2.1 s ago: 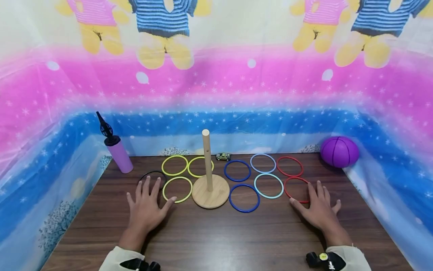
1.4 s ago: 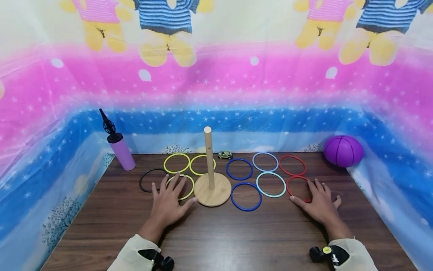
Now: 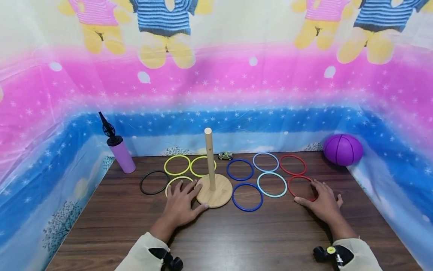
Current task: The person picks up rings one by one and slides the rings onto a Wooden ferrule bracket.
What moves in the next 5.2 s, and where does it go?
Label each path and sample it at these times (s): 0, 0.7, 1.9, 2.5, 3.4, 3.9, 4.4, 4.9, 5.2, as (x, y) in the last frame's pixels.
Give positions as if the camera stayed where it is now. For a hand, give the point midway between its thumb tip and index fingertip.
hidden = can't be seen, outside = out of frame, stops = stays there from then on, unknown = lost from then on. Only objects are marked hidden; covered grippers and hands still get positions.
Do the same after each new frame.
red plastic ring: (302, 188) (303, 189) (292, 172) (269, 160) (244, 130) (224, 129) (211, 147) (214, 167) (214, 173)
right hand: (295, 187) (296, 187) (284, 171) (265, 160) (240, 132) (222, 132) (210, 147) (213, 165) (212, 171)

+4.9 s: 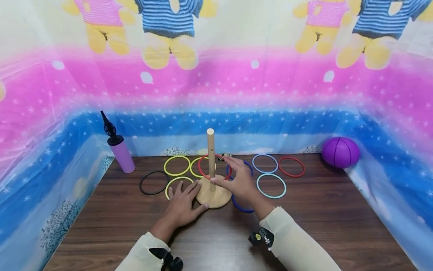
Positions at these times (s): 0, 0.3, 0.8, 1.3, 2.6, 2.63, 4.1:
red plastic ring: (215, 168) (215, 173) (216, 180) (214, 186) (213, 189) stops
right hand: (214, 166) (213, 172) (214, 177) (212, 188) (210, 191) (210, 192) (256, 181)

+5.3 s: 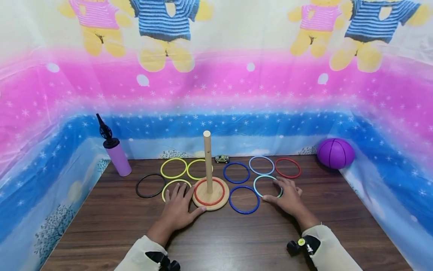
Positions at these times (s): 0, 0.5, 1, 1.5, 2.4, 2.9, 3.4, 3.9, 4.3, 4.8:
pale turquoise plastic ring: (268, 187) (268, 187) (268, 187) (270, 180) (261, 166) (249, 158) (237, 145) (228, 137) (217, 141) (215, 155)
right hand: (262, 186) (263, 187) (263, 186) (265, 179) (256, 168) (245, 160) (234, 147) (226, 140) (217, 143) (215, 156)

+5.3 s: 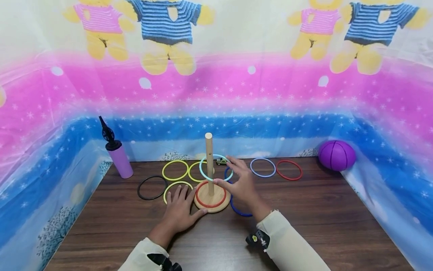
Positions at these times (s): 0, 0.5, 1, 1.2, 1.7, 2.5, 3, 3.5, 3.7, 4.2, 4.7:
pale turquoise plastic ring: (216, 168) (214, 179) (212, 185) (212, 188) (211, 191) stops
right hand: (215, 168) (214, 180) (212, 187) (211, 189) (209, 189) (209, 189) (209, 189) (213, 191) (213, 191) (213, 190) (226, 185)

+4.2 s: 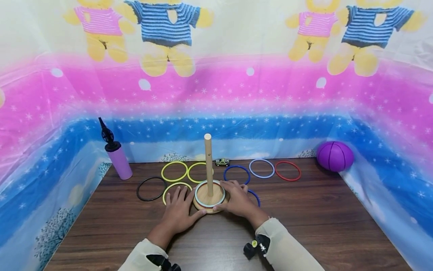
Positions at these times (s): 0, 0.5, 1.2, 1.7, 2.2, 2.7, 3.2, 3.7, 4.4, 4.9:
dark blue plastic ring: (245, 202) (245, 202) (245, 202) (245, 202) (245, 202) (245, 203) (247, 201) (248, 194) (248, 180) (246, 172)
right hand: (212, 191) (226, 186) (249, 180) (245, 191) (244, 196) (243, 198) (244, 196) (246, 190) (247, 179) (246, 171)

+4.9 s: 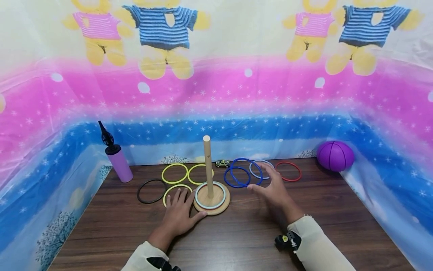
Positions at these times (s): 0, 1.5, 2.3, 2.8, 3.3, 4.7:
dark blue plastic ring: (246, 173) (220, 144) (214, 161) (216, 171) (216, 176) (210, 190)
right hand: (246, 172) (222, 145) (215, 160) (217, 170) (218, 174) (211, 186)

